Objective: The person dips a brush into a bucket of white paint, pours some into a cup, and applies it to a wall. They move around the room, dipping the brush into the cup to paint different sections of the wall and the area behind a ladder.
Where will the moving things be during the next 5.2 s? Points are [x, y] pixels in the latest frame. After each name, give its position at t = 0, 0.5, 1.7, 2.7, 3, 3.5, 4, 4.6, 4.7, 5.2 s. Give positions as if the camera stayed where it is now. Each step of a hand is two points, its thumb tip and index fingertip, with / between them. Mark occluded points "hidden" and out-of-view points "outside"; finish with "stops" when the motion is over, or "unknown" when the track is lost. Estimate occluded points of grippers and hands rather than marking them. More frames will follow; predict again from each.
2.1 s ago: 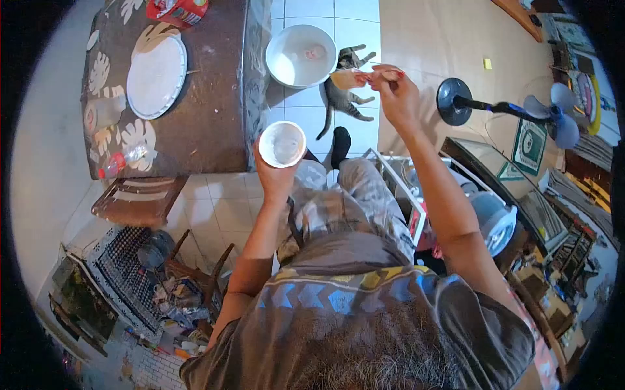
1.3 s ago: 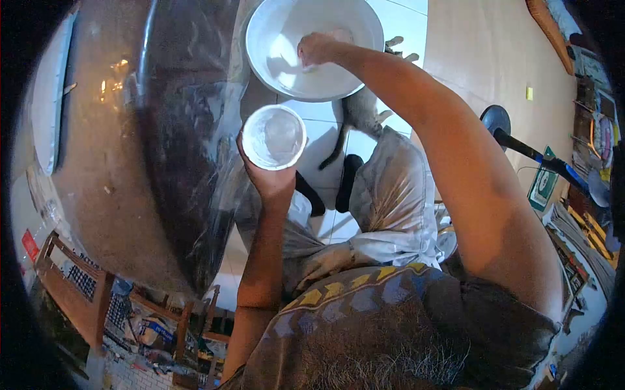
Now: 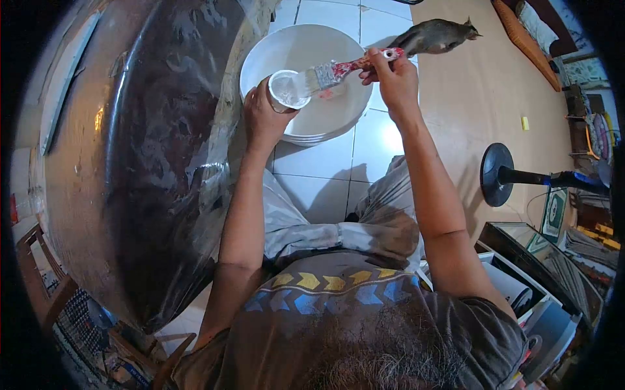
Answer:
small white plastic cup: [289, 90] [286, 89] [266, 76] [273, 79] [274, 80] [274, 78] [264, 75] [264, 76] [264, 76] [273, 80]
red-handled paintbrush: [346, 67] [349, 68] [325, 79] [347, 38] [332, 45] [338, 61] [309, 100] [311, 101] [325, 82] [324, 47]
left hand: [297, 107]/[272, 78] [297, 106]/[273, 77] [282, 89]/[249, 72] [286, 95]/[254, 69] [286, 95]/[255, 70] [285, 94]/[254, 70] [283, 89]/[255, 73] [277, 87]/[256, 75] [276, 88]/[253, 74] [286, 94]/[257, 71]
right hand: [372, 51]/[365, 58] [378, 52]/[371, 58] [337, 66]/[334, 67] [394, 27]/[377, 29] [370, 43]/[365, 40] [366, 52]/[361, 49] [314, 93]/[311, 85] [318, 89]/[316, 91] [337, 76]/[334, 78] [362, 27]/[351, 31]

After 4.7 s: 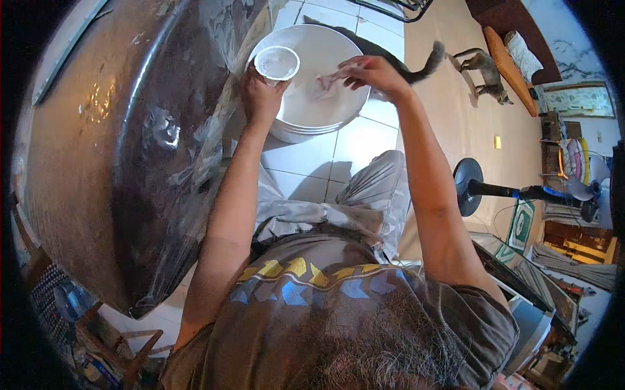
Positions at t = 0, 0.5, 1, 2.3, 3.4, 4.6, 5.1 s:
red-handled paintbrush: [331, 79] [340, 47] [361, 47] [312, 95] [347, 47] [337, 70] [364, 71]
right hand: [344, 75]/[339, 77] [377, 37]/[365, 38] [397, 40]/[386, 39] [310, 85]/[313, 88] [388, 36]/[373, 45] [359, 77]/[354, 73] [382, 72]/[378, 68]

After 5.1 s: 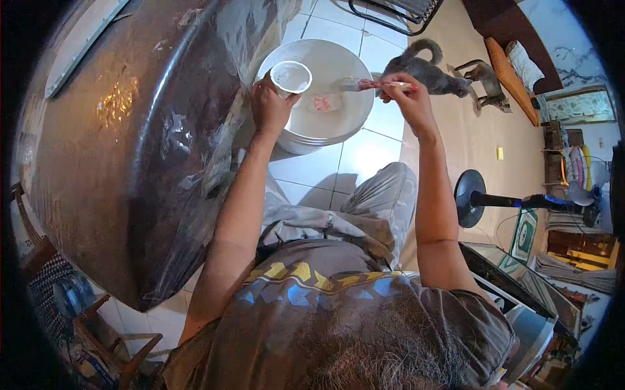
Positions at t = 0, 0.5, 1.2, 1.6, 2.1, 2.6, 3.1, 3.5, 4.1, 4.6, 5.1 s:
red-handled paintbrush: [369, 85] [311, 115] [370, 73] [338, 70] [371, 65] [339, 84] [364, 87] [355, 89] [343, 92] [379, 88] [384, 82]
right hand: [386, 86]/[382, 82] [307, 117]/[312, 113] [400, 62]/[392, 72] [372, 58]/[365, 71] [410, 62]/[396, 66] [365, 90]/[358, 84] [381, 86]/[376, 82] [310, 115]/[313, 112] [365, 84]/[358, 89] [419, 95]/[401, 98] [421, 89]/[408, 97]

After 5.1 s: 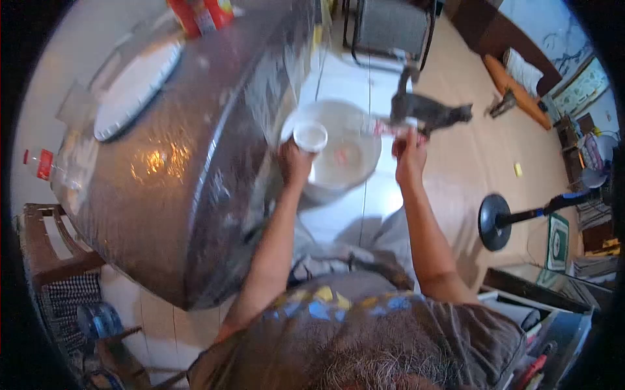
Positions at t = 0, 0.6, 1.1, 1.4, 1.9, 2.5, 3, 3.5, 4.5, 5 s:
red-handled paintbrush: [383, 129] [356, 140] [364, 125] [345, 144] [359, 138] [370, 145] [356, 151] [344, 157] [351, 133] [375, 124]
right hand: [414, 128]/[404, 138] [387, 133]/[375, 140] [399, 128]/[387, 125] [366, 153]/[365, 145] [381, 147]/[376, 142] [388, 146]/[384, 144] [334, 176]/[337, 173] [352, 151]/[351, 148] [386, 123]/[379, 134] [410, 122]/[400, 123]

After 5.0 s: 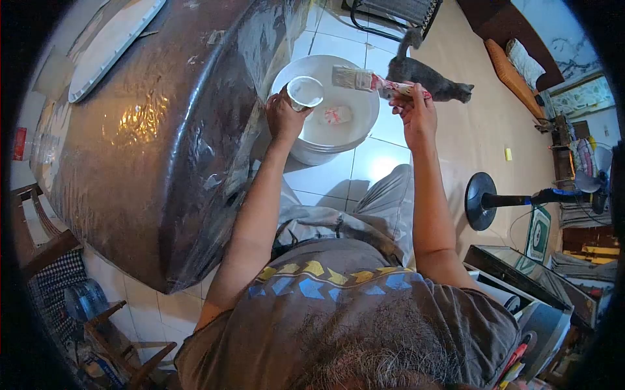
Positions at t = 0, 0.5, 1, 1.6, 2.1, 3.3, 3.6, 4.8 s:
red-handled paintbrush: [378, 83] [353, 101] [331, 118] [324, 135] [377, 84] [355, 78] [336, 98] [359, 90]
right hand: [417, 86]/[405, 85] [379, 108]/[374, 103] [333, 110]/[334, 108] [323, 129]/[326, 129] [405, 70]/[398, 77] [392, 76]/[384, 72] [362, 114]/[351, 103] [393, 93]/[385, 93]

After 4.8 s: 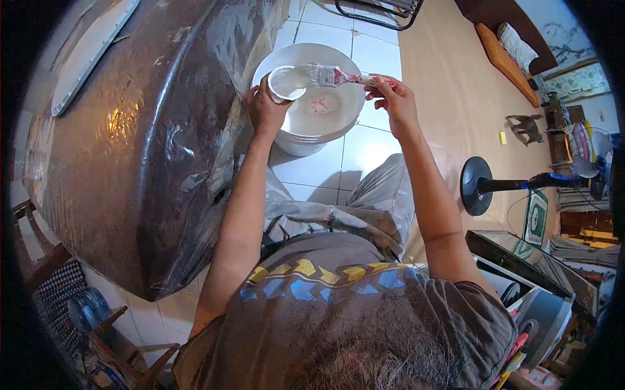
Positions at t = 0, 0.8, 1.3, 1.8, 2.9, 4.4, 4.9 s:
red-handled paintbrush: [343, 77] [324, 96] [315, 105] [356, 55] [357, 58] [338, 84] [338, 79]
left hand: [294, 98]/[271, 73] [290, 91]/[268, 76] [289, 90]/[267, 77] [291, 94]/[264, 74] [293, 96]/[268, 76] [291, 100]/[281, 85] [289, 96]/[272, 84]
right hand: [379, 78]/[370, 78] [307, 115]/[308, 111] [326, 88]/[325, 93] [397, 44]/[388, 50] [404, 50]/[388, 50] [363, 94]/[360, 87] [365, 83]/[357, 76]

